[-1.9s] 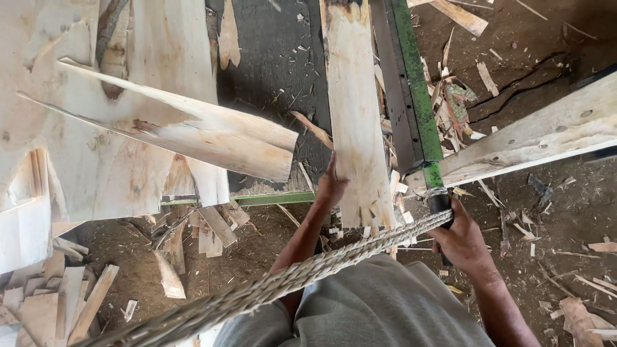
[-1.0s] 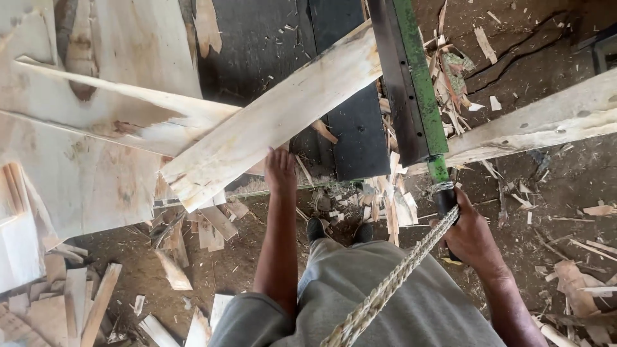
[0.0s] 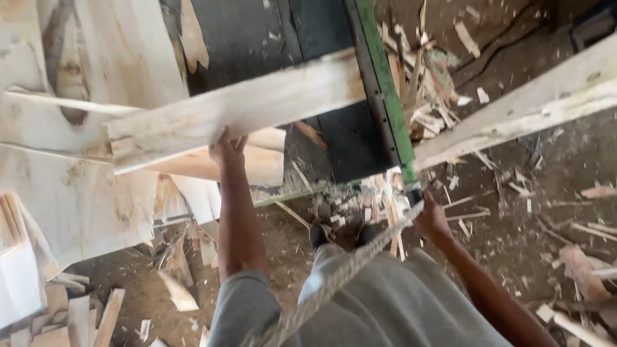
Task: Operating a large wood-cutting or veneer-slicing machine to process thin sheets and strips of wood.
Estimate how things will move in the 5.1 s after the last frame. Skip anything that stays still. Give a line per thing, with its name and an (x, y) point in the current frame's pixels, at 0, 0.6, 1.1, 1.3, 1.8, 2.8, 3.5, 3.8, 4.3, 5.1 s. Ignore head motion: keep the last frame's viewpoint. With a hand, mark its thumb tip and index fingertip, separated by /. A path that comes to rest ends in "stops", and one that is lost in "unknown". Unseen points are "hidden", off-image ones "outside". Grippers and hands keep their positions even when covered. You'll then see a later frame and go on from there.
green cutter blade lever: (384, 96) (388, 86) (398, 92) (403, 89) (421, 65) (411, 66) (399, 76) (409, 77) (440, 76) (408, 34)
long straight veneer strip: (239, 111) (288, 103) (306, 108) (324, 104) (352, 75) (354, 79) (357, 78) (349, 85) (349, 96) (357, 98)
left hand: (224, 126)/(222, 124) (327, 141)/(329, 139) (299, 186)/(298, 177) (325, 174)/(321, 160) (358, 133)/(333, 108) (362, 134)/(343, 111) (360, 129)/(345, 104) (354, 128)/(338, 109) (353, 130)/(334, 112) (359, 128)/(341, 113)
right hand: (418, 204)/(419, 188) (421, 199)/(429, 191) (432, 204)/(433, 184) (435, 204)/(435, 185) (448, 196)/(448, 164) (443, 200)/(444, 165) (421, 192)/(432, 167) (420, 197)/(429, 170) (439, 187)/(431, 167) (381, 159)/(386, 162)

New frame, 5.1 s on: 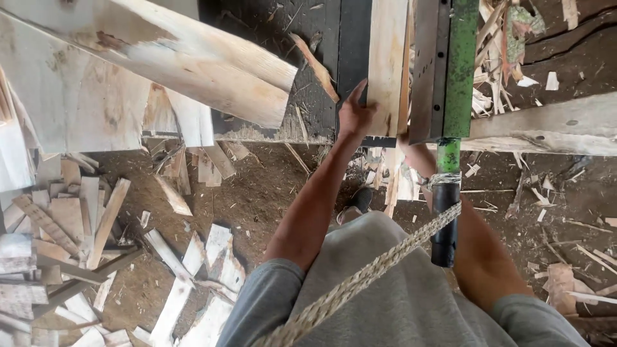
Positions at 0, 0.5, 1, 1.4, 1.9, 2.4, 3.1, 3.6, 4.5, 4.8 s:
long straight veneer strip: (388, 67) (352, 41) (371, 11) (372, 14) (353, 41) (250, 80) (15, 296) hidden hidden hidden
pale veneer strip half: hidden (505, 47) outside (379, 9) (361, 40) (254, 78) (17, 292) hidden hidden hidden
forked veneer sheet with brown stain: (174, 56) (174, 56) (174, 56) (174, 56) (174, 56) (174, 56) (174, 56) (174, 56) (253, 21) (322, 55)
left hand: (378, 105)/(363, 80) (341, 137)/(339, 127) (346, 94)/(352, 94) (372, 108)/(372, 101) (358, 152)/(360, 141) (281, 135)/(283, 124) (99, 325)/(107, 301) (246, 186)/(255, 175) (274, 149)/(267, 133) (320, 157)/(309, 122)
right hand: (394, 144)/(400, 149) (463, 152)/(473, 135) (459, 80)/(510, 12) (404, 127)/(409, 94) (386, 190)/(385, 183) (363, 191)/(371, 168) (138, 288)/(137, 262) (294, 161)/(288, 134) (341, 90)/(346, 81) (394, 140)/(396, 126)

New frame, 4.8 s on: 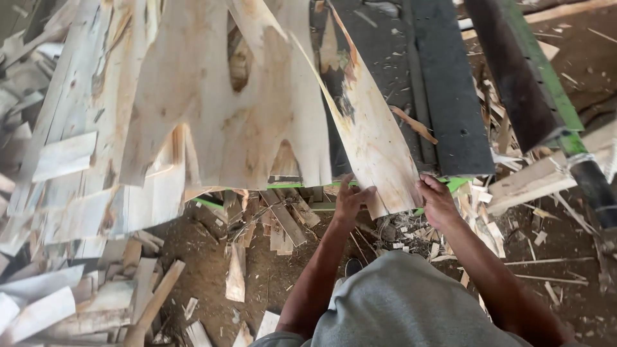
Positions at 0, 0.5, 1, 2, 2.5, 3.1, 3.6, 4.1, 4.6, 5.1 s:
green cutter blade lever: (525, 77) (525, 77) (525, 77) (525, 77) (525, 77) (525, 77) (501, 99) (523, 91) (482, 125) (490, 109)
forked veneer sheet with brown stain: (366, 130) (423, 140) (441, 142) (431, 138) (432, 141) (403, 164) (377, 149) (368, 157) (363, 157) (339, 142)
short notched veneer piece: hidden (340, 2) (340, 2) (420, 51) (412, 94) (436, 97) (432, 98) (441, 101) (444, 102) (383, 71)
left hand: (374, 190)/(357, 174) (404, 185)/(393, 169) (415, 200)/(410, 191) (400, 85)/(392, 91) (392, 116)/(390, 118) (394, 157)/(380, 143) (376, 140)/(379, 130) (371, 138)/(368, 134) (361, 144)/(357, 142) (325, 130)/(309, 125)
right hand: (418, 183)/(417, 176) (456, 204)/(447, 208) (457, 217)/(451, 215) (469, 197)/(466, 202) (463, 189)/(464, 202) (458, 212)/(451, 213) (531, 213)/(541, 206) (568, 212)/(568, 188) (500, 242)/(507, 228) (521, 219)/(535, 217)

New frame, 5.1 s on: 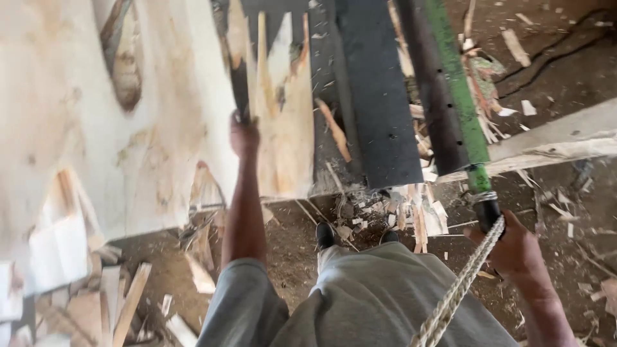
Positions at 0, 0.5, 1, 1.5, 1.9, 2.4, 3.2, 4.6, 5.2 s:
green cutter blade lever: (443, 92) (463, 86) (467, 90) (477, 96) (477, 98) (480, 92) (457, 93) (438, 98) (463, 89)
forked veneer sheet with brown stain: (283, 120) (284, 103) (290, 106) (336, 85) (343, 90) (365, 88) (378, 78) (358, 91) (349, 87)
short notched veneer piece: (280, 82) (282, 81) (328, 115) stops
left hand: (257, 118)/(239, 113) (296, 153)/(247, 152) (275, 161)/(263, 150) (315, 140)/(303, 127) (328, 143)/(314, 132) (364, 138)/(347, 122) (369, 124)/(353, 110) (348, 127)/(335, 113) (385, 137)/(358, 117)
right hand: (467, 231)/(485, 223) (481, 221)/(495, 212) (471, 224)/(475, 210) (481, 228)/(489, 207) (471, 221)/(489, 209) (478, 222)/(486, 207) (475, 231)/(477, 202) (451, 218)/(461, 205) (470, 227)/(478, 208)

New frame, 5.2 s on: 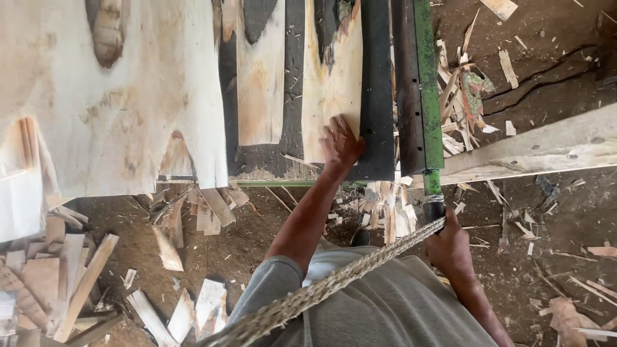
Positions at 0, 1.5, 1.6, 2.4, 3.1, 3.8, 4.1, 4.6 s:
green cutter blade lever: (420, 92) (416, 102) (416, 104) (409, 105) (401, 104) (382, 110) (386, 110) (381, 105)
forked veneer sheet with brown stain: (332, 85) (376, 85) (377, 87) (377, 83) (318, 128) (315, 114) (300, 124) (286, 122)
left hand: (362, 138)/(339, 116) (369, 123)/(361, 96) (369, 123)/(362, 95) (365, 119)/(360, 94) (262, 133)/(280, 124) (263, 110)/(276, 107) (259, 142)/(264, 142) (277, 168)/(276, 159)
right hand: (427, 229)/(437, 213) (435, 232)/(443, 210) (433, 230)/(441, 209) (413, 230)/(422, 212) (403, 231)/(421, 209) (395, 234)/(405, 219) stops

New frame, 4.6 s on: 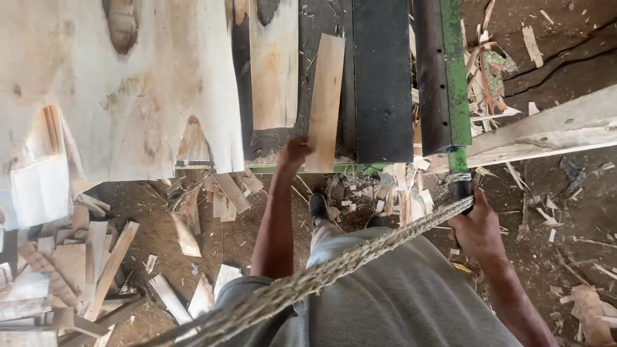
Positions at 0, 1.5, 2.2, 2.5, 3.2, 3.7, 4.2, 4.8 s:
green cutter blade lever: (443, 82) (455, 37) (455, 37) (455, 37) (455, 37) (447, 48) (437, 62) (422, 79)
forked veneer sheet with brown stain: (326, 102) (297, 97) stops
pointed veneer offcut: hidden (417, 119) (515, 36) (486, 11) (393, 32) (391, 58) (399, 71) (392, 74)
left hand: (315, 150)/(313, 141) (357, 119)/(352, 103) (365, 122)/(360, 106) (427, 85)/(426, 77) (382, 87)/(385, 86) (381, 98)/(376, 99) stops
right hand: (451, 213)/(460, 199) (393, 155)/(394, 153) (492, 105)/(491, 109) (499, 98)/(503, 97) (493, 154)/(483, 146) (442, 197)/(454, 173) (438, 200)/(462, 164) (414, 201)/(432, 183)

